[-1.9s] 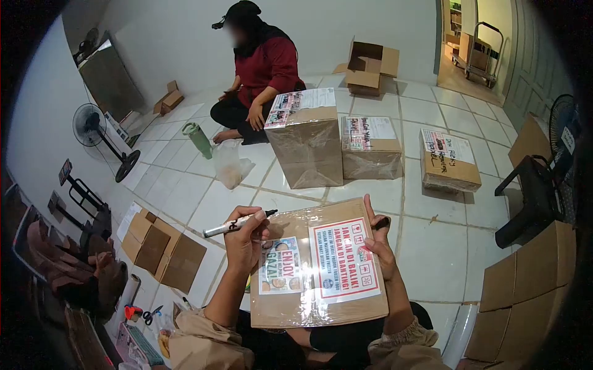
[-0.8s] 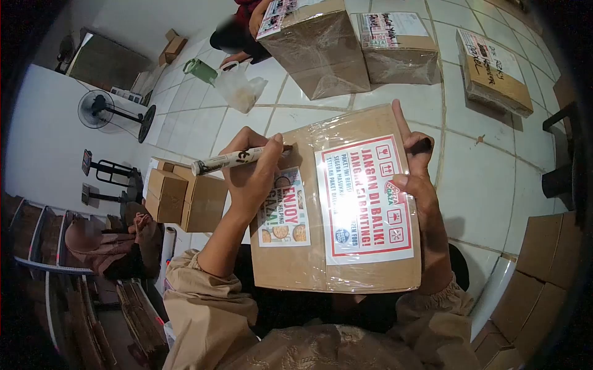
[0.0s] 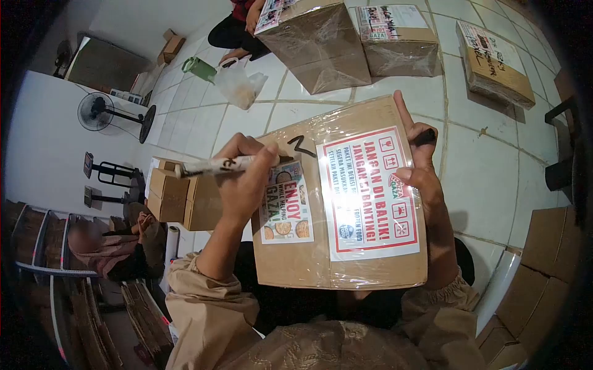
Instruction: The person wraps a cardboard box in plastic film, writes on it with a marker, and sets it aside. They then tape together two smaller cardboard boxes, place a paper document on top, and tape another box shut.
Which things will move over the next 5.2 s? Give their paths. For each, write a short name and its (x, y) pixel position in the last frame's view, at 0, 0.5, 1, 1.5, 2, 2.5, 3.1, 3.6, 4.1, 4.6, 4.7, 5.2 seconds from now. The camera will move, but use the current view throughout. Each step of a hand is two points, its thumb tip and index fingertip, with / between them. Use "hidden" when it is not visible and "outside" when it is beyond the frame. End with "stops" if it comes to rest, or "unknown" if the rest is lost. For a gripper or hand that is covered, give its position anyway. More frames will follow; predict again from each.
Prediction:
white-barreled black marker: (227, 166) (237, 169) (232, 177) (238, 181) (234, 188) (223, 177) (231, 222) (231, 225) (232, 224) (235, 241) (237, 248) (260, 253)
black marker cap: (424, 138) (423, 138) (423, 138) (424, 138) (423, 138) (423, 138) (423, 138) (434, 150) hidden hidden hidden hidden
left hand: (273, 145)/(265, 160) (278, 149)/(270, 163) (275, 155)/(267, 170) (286, 162)/(275, 176) (286, 171)/(269, 183) (273, 166)/(260, 178) (284, 198)/(271, 206) (282, 201)/(268, 214) (284, 206)/(272, 215) (286, 216)/(274, 223) (290, 223)/(277, 228) (314, 231)/(299, 231)

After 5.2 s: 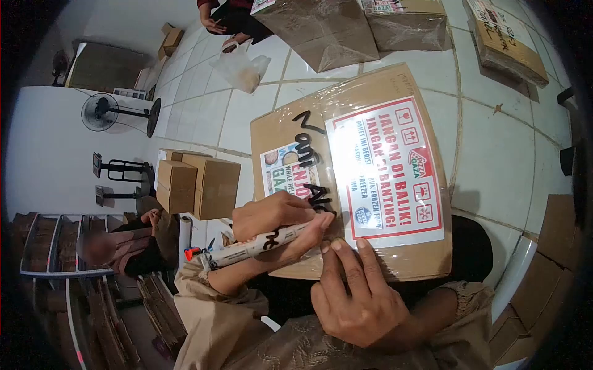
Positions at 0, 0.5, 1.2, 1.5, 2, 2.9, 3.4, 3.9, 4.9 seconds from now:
film-wrapped cardboard box with stickers: (350, 179) (350, 178) (350, 178) (350, 179) (349, 179) (337, 186) (339, 185) (339, 183) (342, 181)
white-barreled black marker: (263, 244) (260, 255) (245, 264) (250, 264) (248, 246) (227, 141) (226, 143) (219, 157) (218, 167)
left hand: (324, 218)/(306, 219) (319, 228)/(296, 225) (308, 239)/(290, 242) (316, 241)/(301, 242) (320, 234)/(299, 234) (256, 117)/(253, 133) (259, 117)/(254, 136) (254, 128)/(252, 146) (250, 138)/(248, 153)
right hand: (324, 286)/(334, 275) (321, 287)/(335, 277) (325, 299)/(341, 298) (326, 298)/(339, 297) (329, 297)/(339, 296) (326, 295)/(334, 296) stops

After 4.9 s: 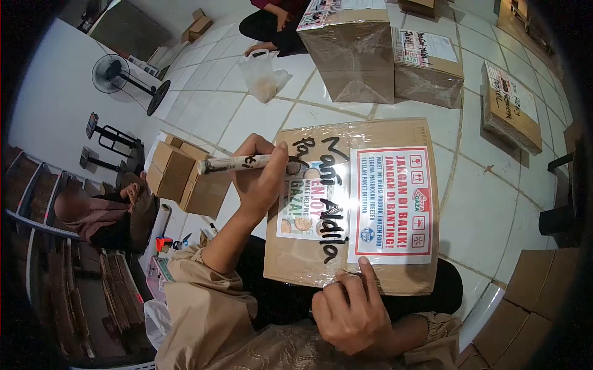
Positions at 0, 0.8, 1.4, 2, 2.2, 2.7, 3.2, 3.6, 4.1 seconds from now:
white-barreled black marker: (246, 163) (249, 176) (238, 190) (224, 210) (242, 233) (235, 238) (238, 229) (241, 245) (245, 256)
left hand: (285, 146)/(277, 159) (292, 158)/(281, 172) (283, 169)/(272, 183) (274, 195)/(264, 209) (290, 209)/(279, 220) (283, 209)/(273, 220) (280, 206)/(269, 219) (287, 221)/(276, 230) (292, 233)/(277, 241)
right hand: (323, 302)/(331, 302) (325, 301)/(332, 301) (326, 301)/(332, 301) (304, 310)/(317, 302) (300, 307)/(310, 291) (299, 301)/(308, 282) stops

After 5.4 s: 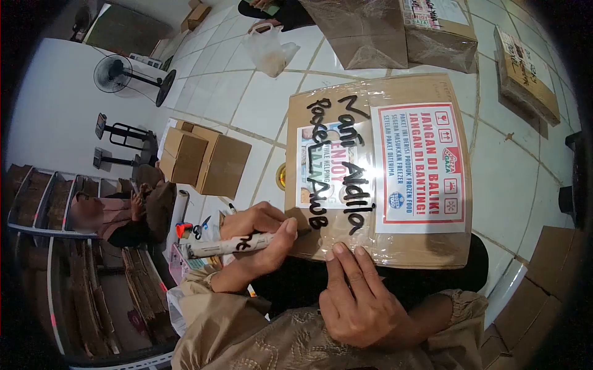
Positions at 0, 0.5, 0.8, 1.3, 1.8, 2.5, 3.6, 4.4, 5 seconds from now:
film-wrapped cardboard box with stickers: (377, 169) (376, 171) (376, 172) (380, 174) (380, 174) (380, 174) (408, 155) (466, 55) (469, 69)
white-barreled black marker: (239, 244) (257, 266) (246, 257) (223, 246) (237, 272) (239, 297) hidden hidden hidden
black marker cap: hidden hidden hidden (298, 308) (267, 305) hidden hidden hidden hidden
green tape dispenser with yellow roll: (282, 177) (282, 177) (282, 177) (282, 177) (282, 177) (282, 177) hidden hidden (292, 168)
left hand: (297, 222)/(278, 230) (312, 240)/(290, 247) (296, 231)/(278, 241) (206, 257)/(227, 260) (218, 293)/(221, 302) (227, 331)/(225, 324) (305, 134)/(337, 120) (409, 5)/(423, 14) (298, 179)/(290, 175)
right hand: (328, 293)/(343, 292) (328, 296)/(341, 284) (332, 294)/(345, 290) (297, 310)/(308, 294) (263, 311)/(267, 299) (240, 334)/(254, 343) (495, 148)/(462, 133) (532, 98)/(520, 90) (482, 181)/(485, 165)

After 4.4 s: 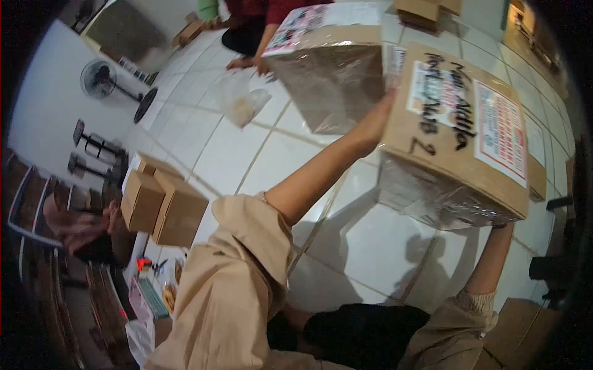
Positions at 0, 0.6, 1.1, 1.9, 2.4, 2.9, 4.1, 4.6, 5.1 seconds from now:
film-wrapped cardboard box with stickers: (452, 134) (446, 153) stops
green tape dispenser with yellow roll: hidden (242, 237) (162, 283) (198, 275) (198, 275) (198, 275) (198, 275) (198, 275) hidden
small taped cardboard box: (142, 202) (142, 202) (142, 202) (142, 202) (161, 202) (168, 193) (345, 262) (337, 314) outside
flat cardboard box with paper document on top: (136, 168) (136, 168) (136, 168) (136, 168) (138, 176) (139, 194) (246, 215) (234, 265) (231, 271)
plain medium cardboard box: (180, 215) (180, 215) (180, 215) (180, 215) (197, 220) (212, 213) (353, 290) (341, 321) (352, 298)
plain medium cardboard box: (177, 168) (177, 168) (177, 168) (177, 168) (180, 193) (185, 221) (275, 251) (264, 275) (258, 277)
left hand: (395, 85)/(411, 91) (249, 250)/(242, 242) (165, 288)/(165, 283) (132, 216)/(138, 215) (130, 188)/(136, 183) (132, 210)/(139, 205) (213, 198)/(232, 198) (188, 243)/(217, 238) (175, 281)/(187, 264)
right hand: (518, 179)/(505, 167) (429, 301)/(440, 276) (268, 357)/(272, 336) (176, 242)/(189, 216) (204, 252)/(206, 216) (208, 208)/(216, 197) (425, 287)/(423, 264) (398, 333)/(404, 305) outside/(380, 357)

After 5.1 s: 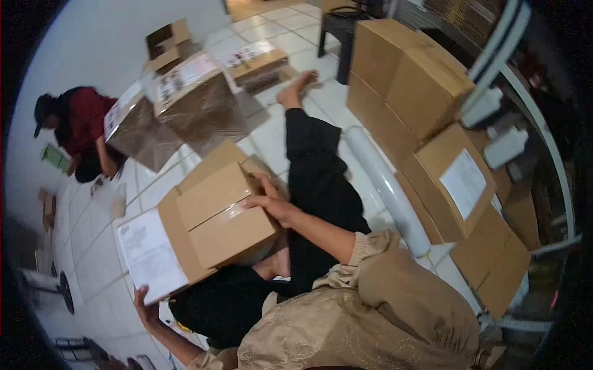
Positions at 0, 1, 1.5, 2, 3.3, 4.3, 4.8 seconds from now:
small taped cardboard box: (225, 217) (456, 189) (393, 186) (400, 190) (340, 214) stops
flat cardboard box with paper document on top: (162, 248) (332, 190) (286, 194) stops
plain medium cardboard box: (181, 257) (169, 240) (169, 240) (168, 234) (174, 238) (168, 233) (168, 231)
left hand: (142, 289)/(143, 276) (326, 196)/(307, 174) (293, 219)/(283, 207) (225, 237)/(211, 224) (173, 279)/(169, 273) (171, 274)/(168, 269) (167, 275)/(165, 270)
right hand: (245, 203)/(252, 173) (485, 206)/(471, 196) (421, 184)/(407, 183) (421, 172)/(414, 175) (308, 193)/(304, 169) (179, 263)/(171, 259) (176, 264)/(169, 261)

